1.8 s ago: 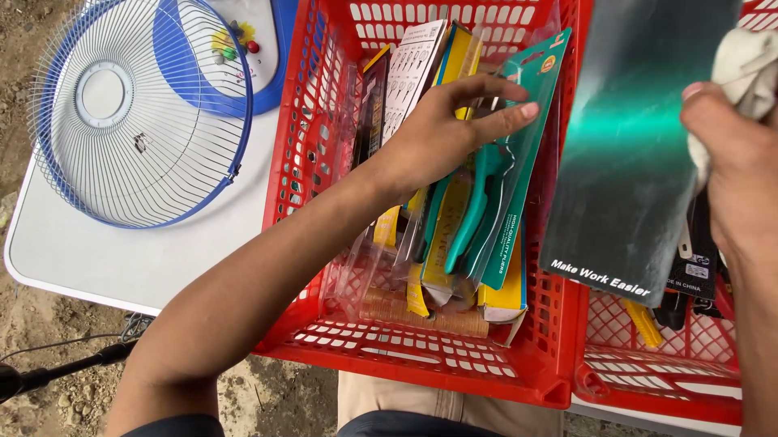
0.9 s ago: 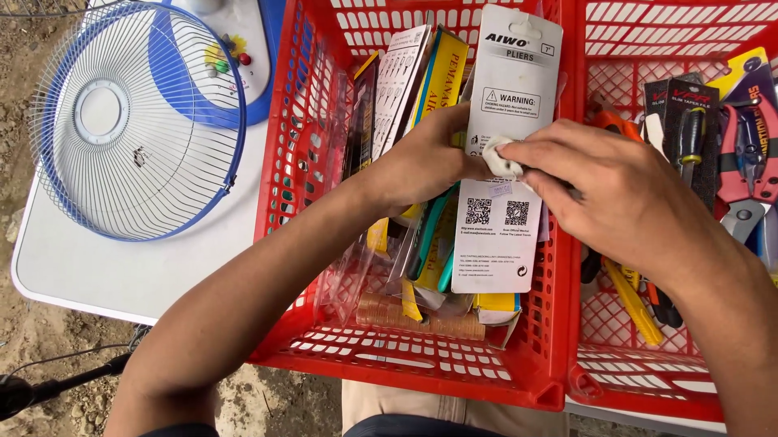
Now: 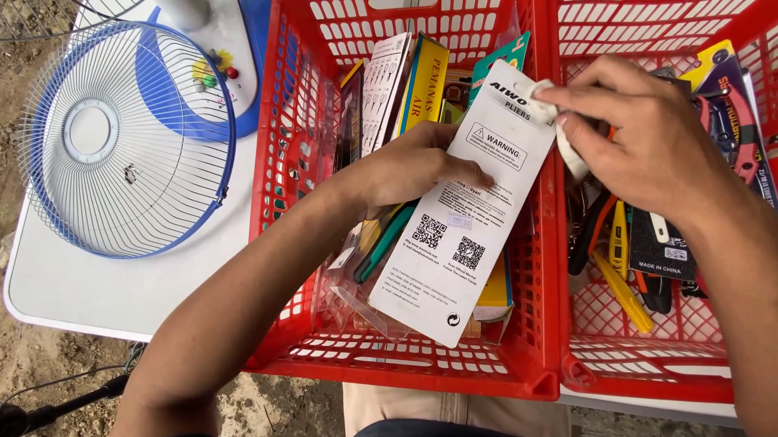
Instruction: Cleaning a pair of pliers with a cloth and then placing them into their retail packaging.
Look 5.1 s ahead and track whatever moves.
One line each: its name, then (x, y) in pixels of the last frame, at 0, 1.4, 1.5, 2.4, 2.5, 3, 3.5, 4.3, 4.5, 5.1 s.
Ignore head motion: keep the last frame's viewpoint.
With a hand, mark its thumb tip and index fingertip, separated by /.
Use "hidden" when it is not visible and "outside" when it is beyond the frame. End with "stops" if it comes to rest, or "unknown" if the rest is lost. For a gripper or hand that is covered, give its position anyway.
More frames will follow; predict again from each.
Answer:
AIWO pliers backing card: (468, 200) (479, 204) (477, 191) (473, 149) (477, 158) (482, 156) (488, 171) (472, 135) (514, 155) (660, 21)
green-handled pliers in clear blister: (389, 237) (395, 234) (396, 235) (410, 215) (412, 217) (415, 220) (414, 217) (397, 203) (433, 219) (452, 207)
white cloth: (562, 127) (550, 137) (543, 136) (534, 216) (507, 226) (466, 187) (548, 142) (652, 151) stops
left hand: (487, 185)/(492, 164) (472, 146)/(487, 160) (477, 127)/(491, 134) (457, 97)/(466, 101) (461, 102)/(471, 107) (465, 103)/(480, 117) (463, 134)/(477, 141) (429, 113)/(450, 107) (459, 126)/(497, 126) (479, 161)/(505, 60)
right hand: (569, 115)/(545, 87) (535, 151)/(518, 120) (533, 162)/(516, 131) (465, 255)/(444, 245) (467, 243)/(450, 228) (462, 211)/(450, 192) (508, 153)/(503, 129) (583, 82)/(595, 52) (523, 140)/(532, 81) (698, 21)/outside

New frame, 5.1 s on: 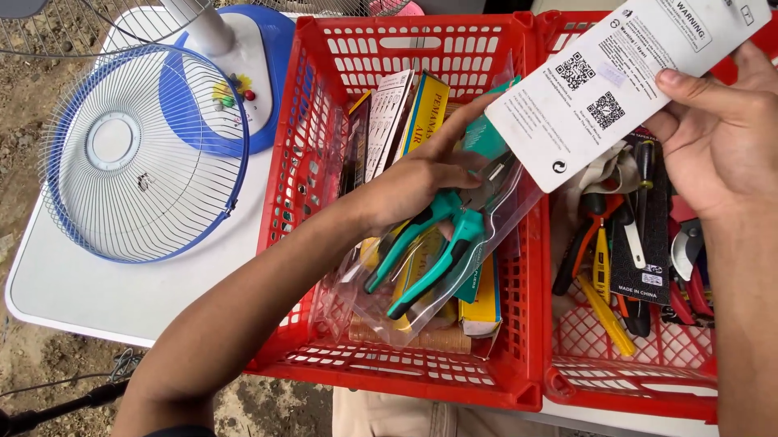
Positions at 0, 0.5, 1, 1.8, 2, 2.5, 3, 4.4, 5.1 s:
AIWO pliers backing card: (632, 73) (650, 64) (661, 64) (650, 70) (644, 72) (650, 68) (642, 79) (568, 136) (536, 155)
green-handled pliers in clear blister: (447, 225) (444, 231) (444, 230) (443, 235) (444, 235) (444, 233) (443, 236) (425, 251) (402, 264)
left hand: (474, 184)/(498, 98) (480, 161)/(507, 143) (481, 162)/(509, 134) (483, 171)/(505, 140) (481, 170)/(503, 139) (483, 162)/(502, 135) (485, 170)/(487, 142) (487, 157)/(491, 136) (483, 154)/(486, 132)
right hand: (663, 75)/(697, 30) (688, 67)/(700, 27) (698, 67)/(702, 31) (672, 78)/(734, 13) (663, 81)/(718, 28) (668, 81)/(724, 28) (657, 85)/(720, 27) (626, 89)/(677, 25) (585, 115)/(633, 52)

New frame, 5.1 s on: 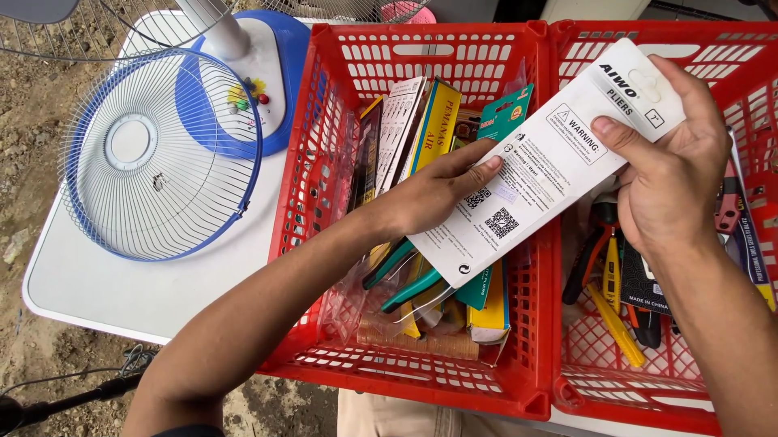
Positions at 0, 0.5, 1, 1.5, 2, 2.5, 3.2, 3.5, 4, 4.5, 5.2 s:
AIWO pliers backing card: (547, 164) (496, 194) (545, 149) (540, 158) (541, 155) (546, 155) (540, 159) (538, 165) (537, 152) (616, 99) (544, 112)
green-handled pliers in clear blister: (411, 269) (381, 291) (420, 250) (421, 265) (418, 267) (417, 271) (416, 272) (417, 274) (418, 266) (449, 153) hidden
left hand: (494, 163)/(497, 139) (490, 149)/(499, 127) (483, 122)/(510, 158) (496, 141)/(518, 191) (494, 139)/(526, 180) (506, 152)/(531, 189) (494, 146)/(516, 198) (502, 160)/(517, 190) (480, 117)/(512, 158) (445, 158)/(473, 84) (397, 71)/(461, 85)
right hand: (598, 125)/(648, 63) (545, 160)/(582, 97) (591, 120)/(650, 42) (588, 132)/(636, 49) (591, 134)/(653, 42) (579, 149)/(663, 44) (601, 123)/(657, 54) (596, 127)/(650, 61) (582, 133)/(649, 46) (684, 92)/outside (661, 100)/(691, 62)

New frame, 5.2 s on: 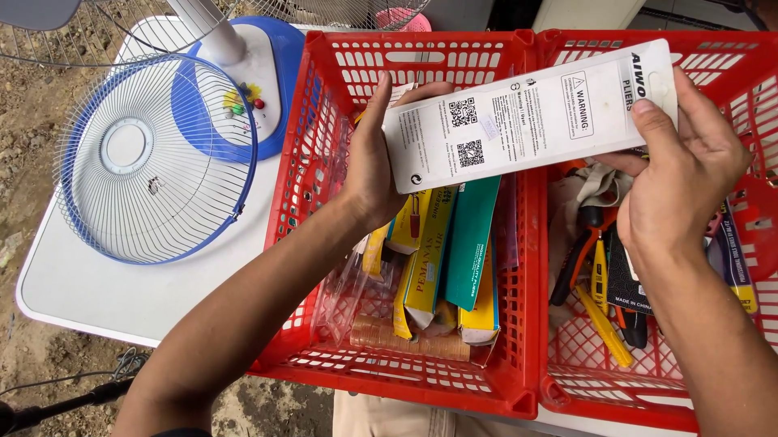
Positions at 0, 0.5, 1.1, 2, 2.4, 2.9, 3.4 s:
AIWO pliers backing card: (530, 118) (521, 120) (522, 125) (563, 126) (429, 120) (448, 163) (459, 175)
green-handled pliers in clear blister: hidden hidden hidden (526, 101) (428, 106) (446, 153) (459, 162)
left hand: (387, 77)/(450, 91) (413, 91)/(442, 84) (427, 111)/(431, 102) (341, 66)/(420, 91) (423, 98)/(425, 91) (433, 96)/(463, 118) (454, 154)/(425, 119)
right hand: (641, 107)/(669, 70) (652, 117)/(659, 82) (666, 108)/(649, 101) (645, 132)/(676, 126) (476, 245)/(456, 228) (483, 281)/(454, 197) (489, 238)/(482, 184)

